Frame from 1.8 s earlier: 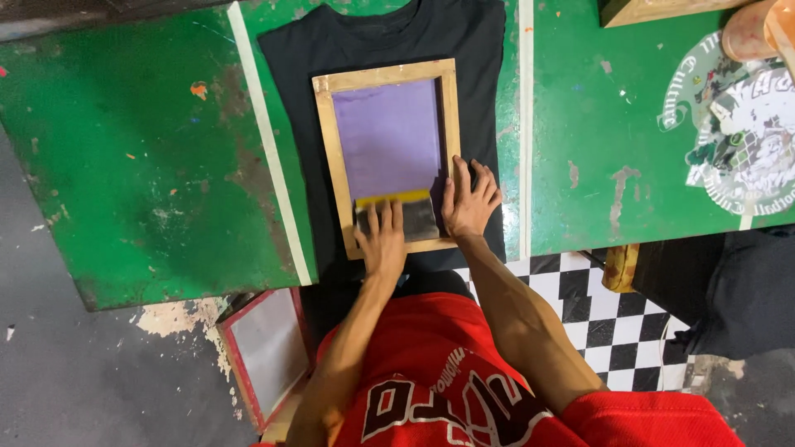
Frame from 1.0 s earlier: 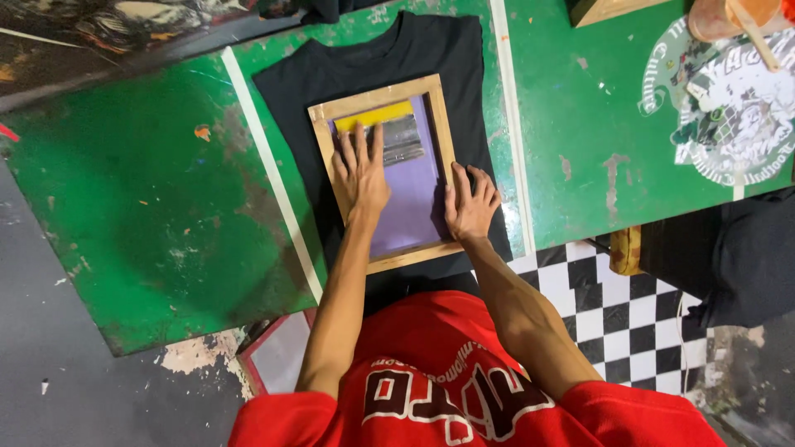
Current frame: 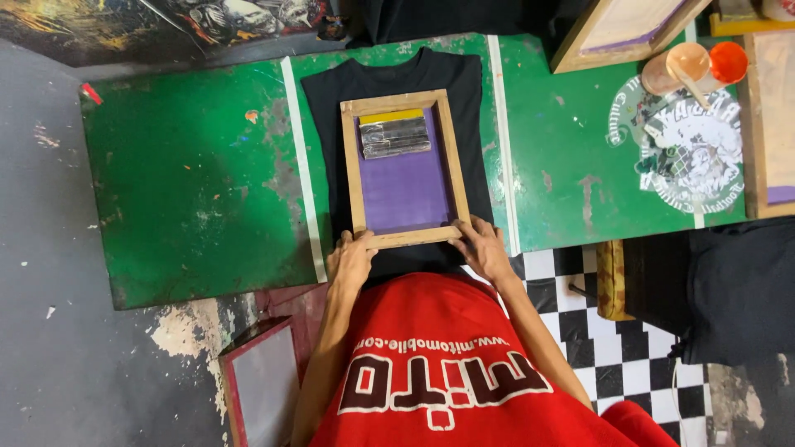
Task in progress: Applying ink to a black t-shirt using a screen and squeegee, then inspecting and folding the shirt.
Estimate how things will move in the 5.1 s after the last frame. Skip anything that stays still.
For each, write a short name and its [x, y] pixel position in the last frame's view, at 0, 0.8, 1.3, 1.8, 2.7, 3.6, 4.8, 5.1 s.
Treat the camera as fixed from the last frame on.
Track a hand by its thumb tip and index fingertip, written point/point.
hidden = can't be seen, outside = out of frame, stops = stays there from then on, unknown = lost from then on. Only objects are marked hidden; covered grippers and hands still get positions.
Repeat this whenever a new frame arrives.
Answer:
small wooden screen with purple mesh: [404, 170] [400, 159] [403, 178] [400, 187] [544, 200] [561, 197] [580, 155] [580, 155]
plain black t-shirt: [395, 77] [395, 77] [395, 77] [395, 77] [395, 77] [395, 77] [403, 146] [432, 158]
left hand: [375, 251]/[369, 234] [367, 230]/[363, 210] [385, 253]/[379, 238] [363, 190]/[351, 182] [542, 200]/[523, 190] [561, 202]/[530, 194] [340, 194]/[336, 199] [344, 184]/[338, 184]
right hand: [451, 242]/[453, 224] [450, 225]/[454, 205] [444, 252]/[448, 234] [442, 190]/[459, 175] [629, 198]/[641, 193] [631, 210]/[633, 213] [473, 182]/[480, 188] [515, 186]/[513, 188]

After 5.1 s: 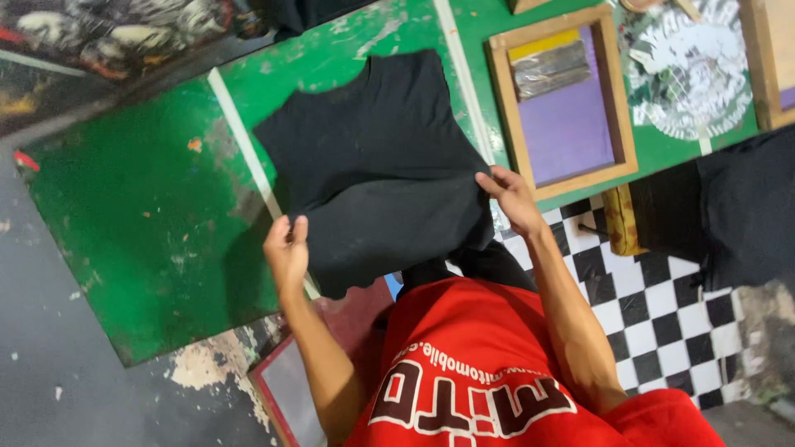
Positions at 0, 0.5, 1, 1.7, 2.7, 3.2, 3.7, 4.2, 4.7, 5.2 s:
plain black t-shirt: [379, 174] [658, 232] outside [770, 251] hidden hidden hidden hidden hidden hidden
stack of black t-shirts: [749, 211] [749, 211] [749, 211] [749, 211] [737, 239] [786, 236] [773, 286] [693, 310] [478, 269] [314, 254]
black t-shirt with white lettering: hidden hidden hidden hidden hidden hidden hidden [721, 323] [493, 280] [305, 264]
left hand: [302, 219]/[297, 219] [537, 183]/[537, 183] [784, 234]/outside [737, 242]/[726, 238] [708, 232]/[707, 223] [705, 266]/[729, 261] [727, 289]/[741, 271] [642, 330]/[641, 310] [468, 335]/[463, 317] [297, 317]/[297, 302]
right hand: [478, 176]/[478, 178] [771, 291]/outside outside outside [783, 223]/[764, 234] outside outside [785, 439]/[781, 427] [584, 339]/[573, 310] [340, 245]/[343, 236]

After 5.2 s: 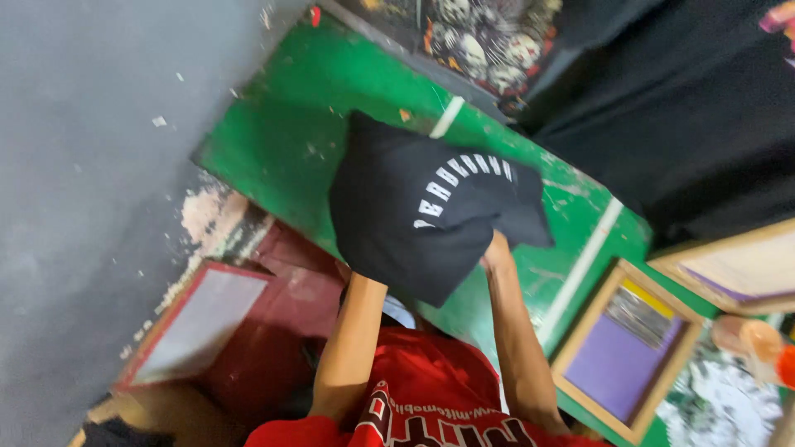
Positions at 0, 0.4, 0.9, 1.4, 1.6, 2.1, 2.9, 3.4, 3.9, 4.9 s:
stack of black t-shirts: [422, 205] [352, 100] stops
black t-shirt with white lettering: [429, 201] [350, 103] [358, 101] [361, 109] [384, 173] [501, 265] [538, 278] [581, 310] [577, 292] [590, 325]
left hand: [372, 224]/[383, 216] [331, 167]/[342, 164] [378, 187]/[391, 201] [400, 177]/[407, 190] [411, 191]/[415, 203] [453, 234]/[453, 237] [482, 241]/[479, 235] [608, 324]/[583, 303] [626, 290]/[670, 230] [625, 336]/[614, 327]
right hand: [475, 220]/[469, 218] [383, 166]/[374, 177] [374, 162]/[373, 165] [343, 128]/[352, 137] [338, 218]/[352, 214] [519, 283]/[539, 259] [605, 350]/[606, 348] [600, 321]/[590, 312] [594, 317]/[584, 314] [600, 336]/[599, 346]

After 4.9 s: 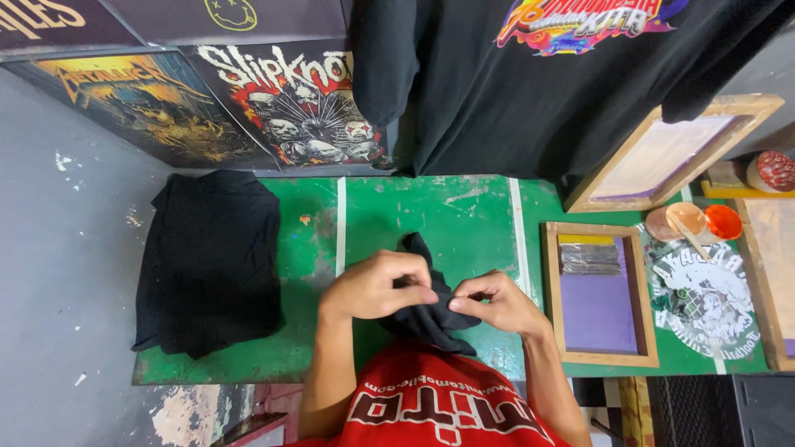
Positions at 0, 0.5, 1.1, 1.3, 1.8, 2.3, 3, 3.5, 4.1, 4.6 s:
black t-shirt with white lettering: [425, 304] [414, 286] [409, 270] [425, 274] [431, 251] [417, 235] [421, 240] [419, 254] [425, 269] [426, 272]
left hand: [437, 297]/[428, 295] [418, 260]/[410, 272] [394, 201]/[386, 217] [418, 208]/[413, 185] [404, 255]/[401, 237] [403, 249]/[415, 234] [403, 244]/[397, 229] [371, 243]/[369, 225] [382, 272]/[393, 261] [402, 255]/[406, 254]
right hand: [450, 305]/[455, 313] [444, 286]/[450, 294] [447, 294]/[464, 304] [451, 257]/[446, 252] [456, 251]/[473, 193] [453, 185]/[477, 159] [436, 256]/[448, 248] [463, 255]/[472, 254] [461, 283]/[463, 268] [459, 246]/[439, 263]

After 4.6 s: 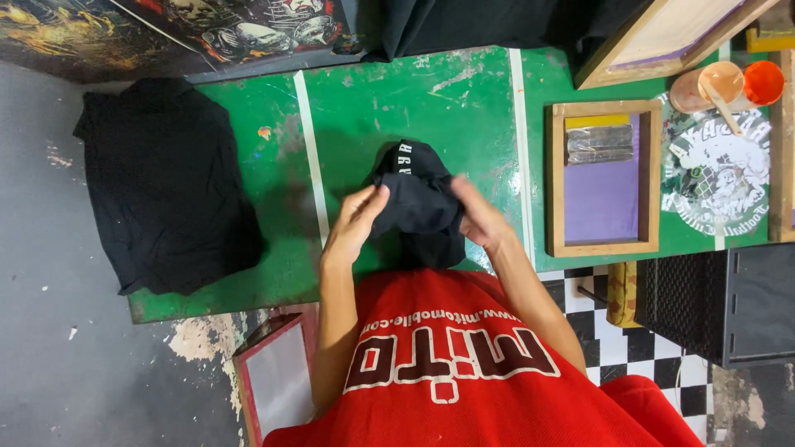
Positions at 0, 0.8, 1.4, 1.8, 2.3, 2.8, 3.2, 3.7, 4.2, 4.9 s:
black t-shirt with white lettering: [416, 202] [412, 200] [416, 198] [418, 196] [413, 194] [429, 169] [423, 174] [426, 185] [429, 196] [433, 200]
left hand: [385, 190]/[391, 187] [355, 233]/[353, 204] [425, 211]/[434, 198] [414, 211]/[416, 203] [412, 205]/[411, 199] [418, 204]/[431, 191] [436, 229]/[430, 233] [392, 200]/[389, 216] [425, 211]/[418, 216] [399, 205]/[398, 185]
right hand: [453, 169]/[430, 186] [452, 189]/[458, 179] [430, 219]/[419, 213] [440, 214]/[434, 211] [442, 178]/[433, 170] [466, 181]/[481, 167] [480, 193]/[505, 173] [489, 200]/[497, 166] [504, 170]/[497, 172] [469, 146]/[468, 169]

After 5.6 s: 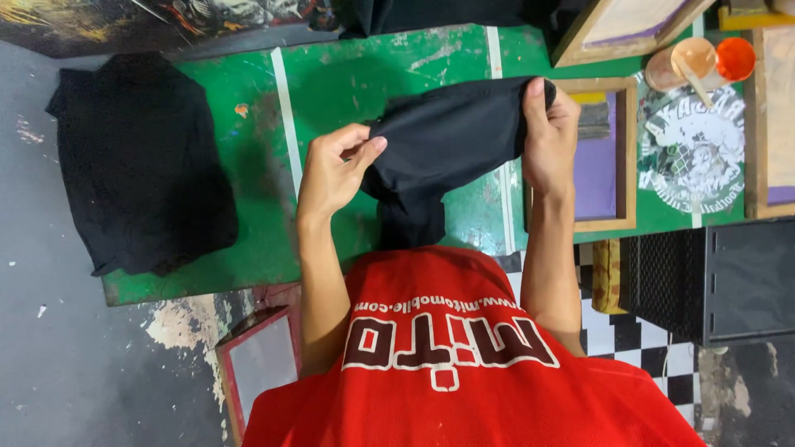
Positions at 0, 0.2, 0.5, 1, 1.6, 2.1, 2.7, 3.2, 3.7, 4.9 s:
black t-shirt with white lettering: [435, 149] [432, 156] [432, 157] [422, 177] [381, 155] [408, 180] [406, 182] [374, 98] [421, 150] [422, 155]
left hand: [383, 141]/[369, 157] [378, 147]/[377, 157] [373, 146]/[372, 145] [426, 154]/[413, 153] [331, 114]/[326, 117] [426, 196]/[417, 193] [394, 199]/[390, 184] [365, 171]/[361, 169] [395, 177]/[392, 173] [385, 195]/[386, 190]
right hand: [536, 81]/[533, 120] [509, 93]/[516, 132] [518, 95]/[525, 133] [438, 131]/[455, 154] [413, 174]/[409, 169] [425, 203]/[416, 191] [429, 148]/[424, 146] [478, 118]/[468, 122] [461, 184]/[461, 144] [417, 201]/[415, 203]

